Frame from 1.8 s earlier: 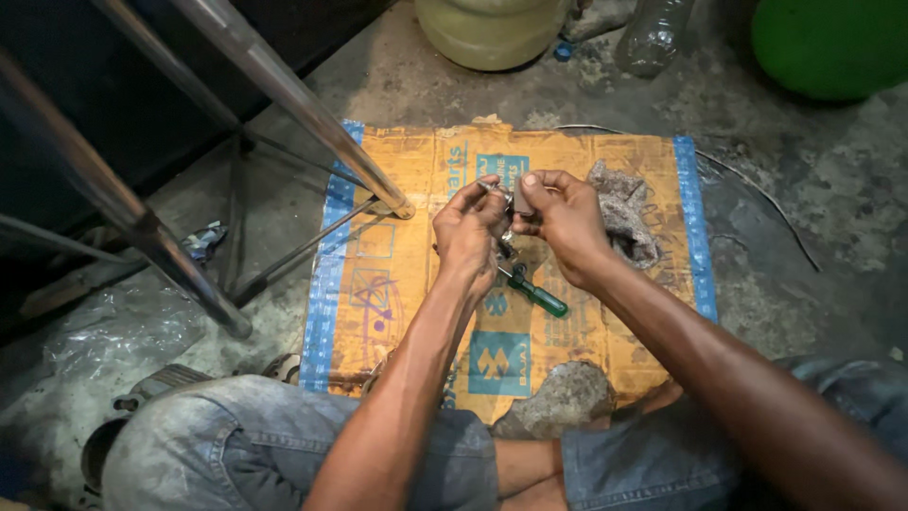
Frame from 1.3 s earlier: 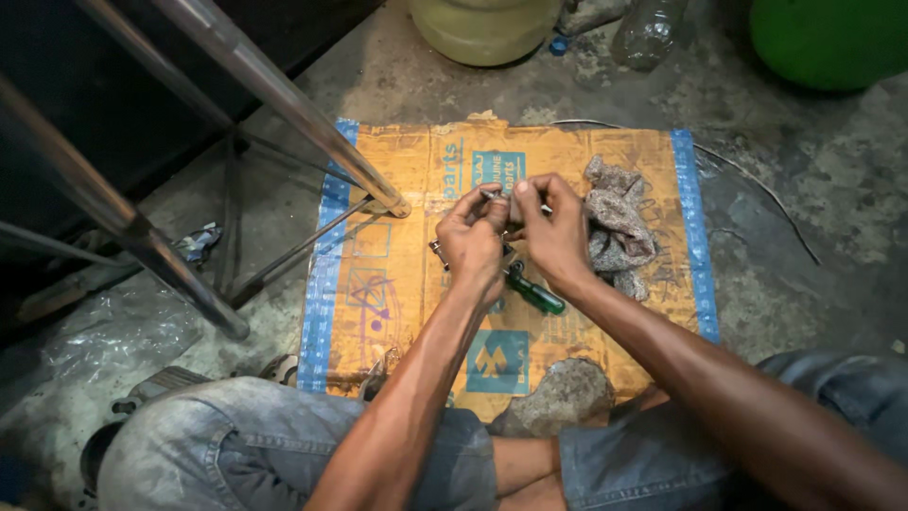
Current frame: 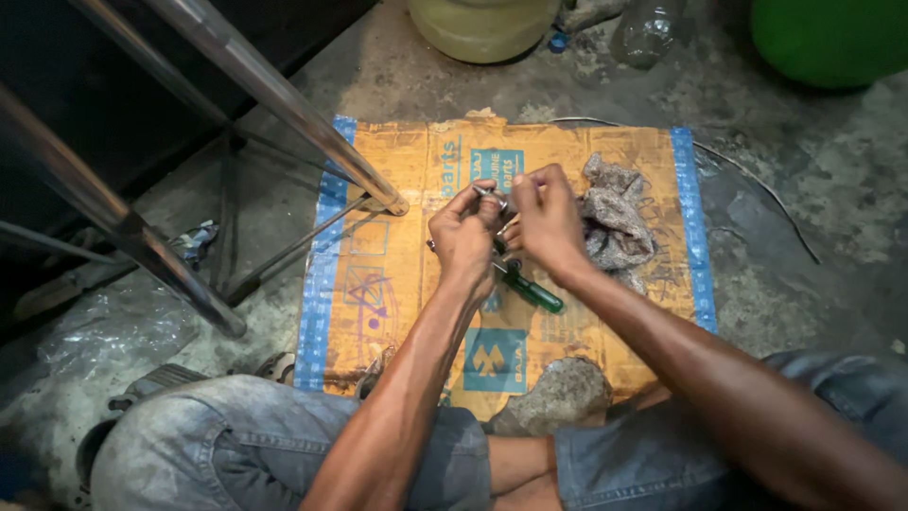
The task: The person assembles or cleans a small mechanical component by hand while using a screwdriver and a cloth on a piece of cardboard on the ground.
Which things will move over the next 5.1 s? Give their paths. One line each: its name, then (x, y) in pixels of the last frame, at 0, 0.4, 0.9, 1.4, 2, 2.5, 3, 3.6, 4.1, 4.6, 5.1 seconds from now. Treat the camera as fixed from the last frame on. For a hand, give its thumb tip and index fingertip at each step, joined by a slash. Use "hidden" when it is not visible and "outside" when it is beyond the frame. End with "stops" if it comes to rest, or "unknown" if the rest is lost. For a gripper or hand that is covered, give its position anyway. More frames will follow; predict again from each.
small piece of sandpaper: (514, 200) (502, 206) (510, 209) (510, 209) (508, 202) (533, 180) (506, 198) (538, 185) (510, 201) (504, 197) (507, 208)
right hand: (522, 184)/(527, 193) (504, 183)/(509, 186) (519, 182)/(528, 189) (521, 183)/(531, 189) (522, 183)/(528, 191) (547, 157)/(544, 165) (507, 184)/(515, 188) (542, 163)/(547, 168) (513, 179)/(518, 187) stops

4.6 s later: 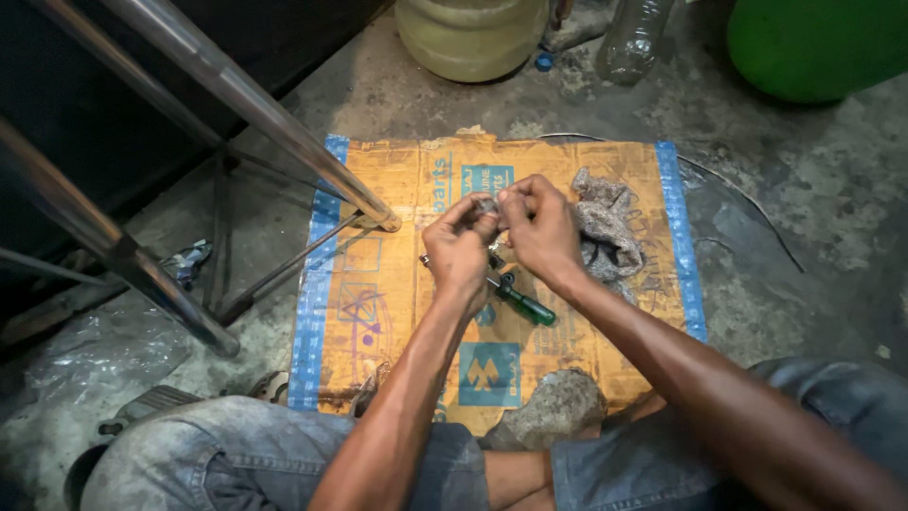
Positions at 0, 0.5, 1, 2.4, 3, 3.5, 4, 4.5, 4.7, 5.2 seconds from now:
small piece of sandpaper: (499, 210) (503, 221) (505, 217) (508, 211) (490, 236) (502, 220) (519, 205) (494, 236) (494, 234) (509, 215)
right hand: (505, 198)/(508, 199) (510, 196)/(513, 200) (514, 203)/(514, 209) (530, 209)/(504, 200) (528, 224)/(500, 221) (530, 225)/(504, 209) (540, 199)/(519, 194) (532, 230)/(500, 222) (534, 230)/(500, 217) (538, 214)/(504, 204)

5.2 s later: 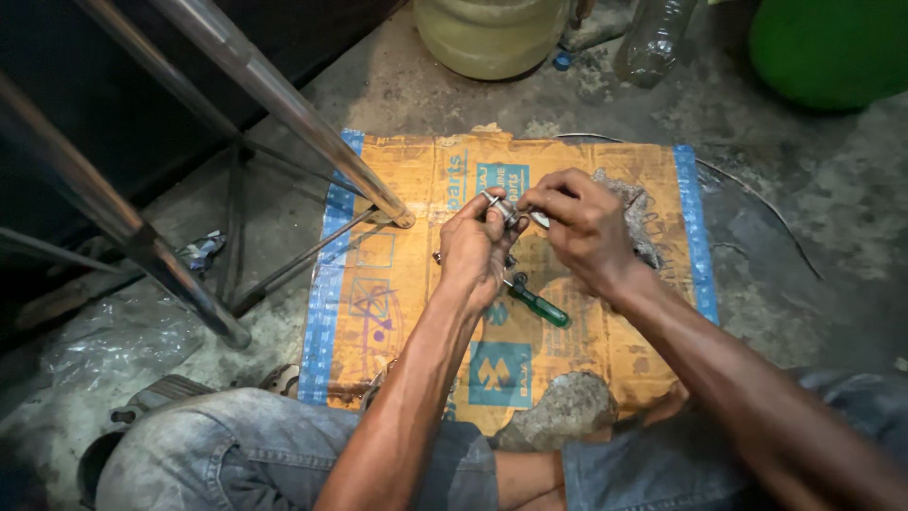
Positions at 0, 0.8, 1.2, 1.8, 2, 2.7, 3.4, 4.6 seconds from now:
small piece of sandpaper: (524, 213) (519, 215) (510, 224) (510, 228) (512, 229) (511, 223) (517, 207) (500, 232)
left hand: (497, 216)/(500, 197) (496, 207)/(501, 194) (501, 209)/(502, 191) (504, 203)/(510, 193) (504, 202)/(510, 192) (495, 201)/(504, 188) (490, 193)/(497, 181) (495, 198)/(497, 179)
right hand: (553, 213)/(519, 202) (550, 217)/(522, 204) (553, 219)/(519, 211) (549, 231)/(521, 216) (548, 231)/(522, 217) (546, 218)/(515, 213) (552, 204)/(527, 196) (545, 222)/(514, 216)

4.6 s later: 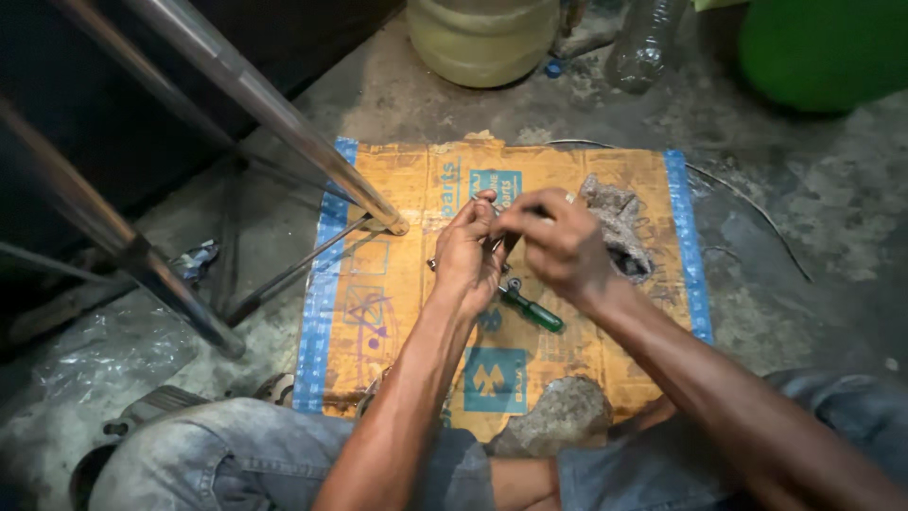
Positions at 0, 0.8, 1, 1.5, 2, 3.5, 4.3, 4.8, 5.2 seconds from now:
small piece of sandpaper: (495, 236) (509, 223) (503, 230) (518, 214) (506, 228) (500, 231) (526, 206) (524, 200) (512, 213)
right hand: (539, 225)/(508, 220) (544, 210)/(513, 209) (544, 213)/(513, 212) (539, 214)/(518, 203) (544, 226)/(511, 217) (541, 226)/(509, 214) (550, 203)/(527, 200) (535, 201)/(526, 190) (538, 211)/(512, 199)

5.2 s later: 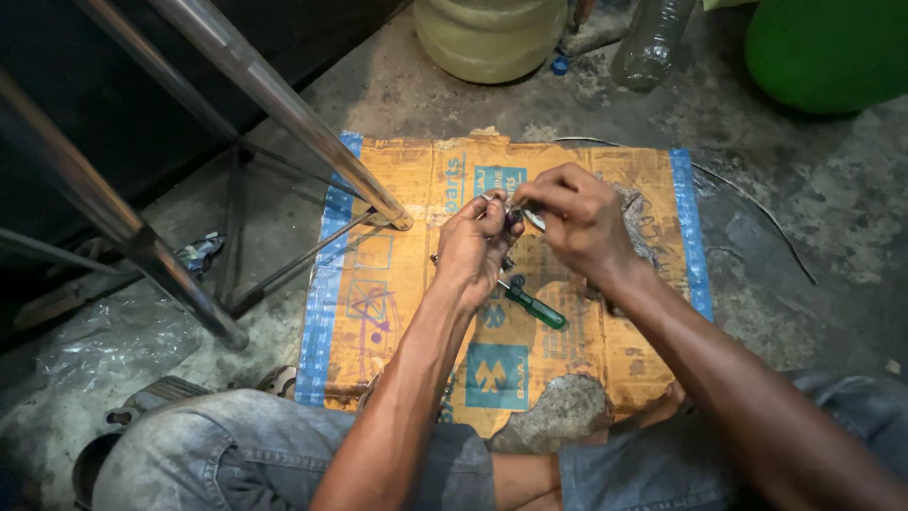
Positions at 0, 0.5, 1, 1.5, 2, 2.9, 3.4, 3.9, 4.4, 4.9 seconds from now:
small cylindrical metal part: (506, 210) (511, 209) (516, 207) (517, 210) (516, 212) (487, 226) (495, 221) stops
left hand: (500, 201)/(505, 194) (497, 203)/(513, 194) (496, 193)/(520, 220) (494, 200)/(523, 214) (497, 200)/(519, 226) (480, 199)/(491, 219) (472, 205)/(502, 225) (480, 209)/(511, 226) (475, 209)/(512, 225) (477, 201)/(508, 209)
right hand: (544, 206)/(518, 193) (527, 198)/(524, 183) (528, 189)/(517, 197) (528, 191)/(520, 193) (528, 185)/(517, 187) (511, 199)/(500, 205) (509, 209)/(507, 209) (512, 205)/(506, 208) stops

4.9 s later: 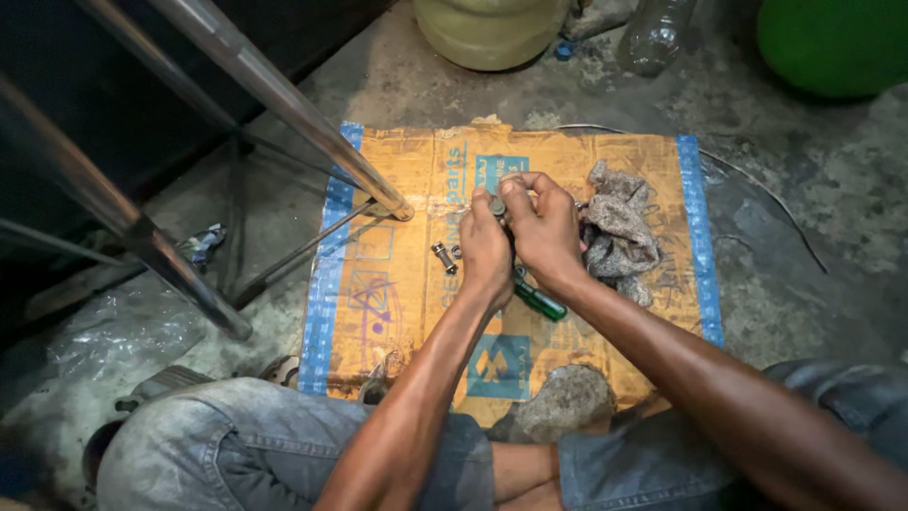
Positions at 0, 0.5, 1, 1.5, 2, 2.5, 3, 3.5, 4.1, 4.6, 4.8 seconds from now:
small piece of sandpaper: (506, 187) (512, 186) (506, 190) (505, 193) (504, 210) (504, 207) (503, 199) (503, 199) (502, 201) (511, 209) (508, 213)
left hand: (473, 192)/(505, 199) (479, 192)/(508, 198) (475, 194)/(513, 201) (479, 195)/(508, 204) (481, 187)/(492, 221) (482, 197)/(508, 205) (490, 192)/(512, 198) (475, 199)/(502, 201) (481, 196)/(509, 203) (489, 189)/(497, 218) (482, 186)/(492, 223)

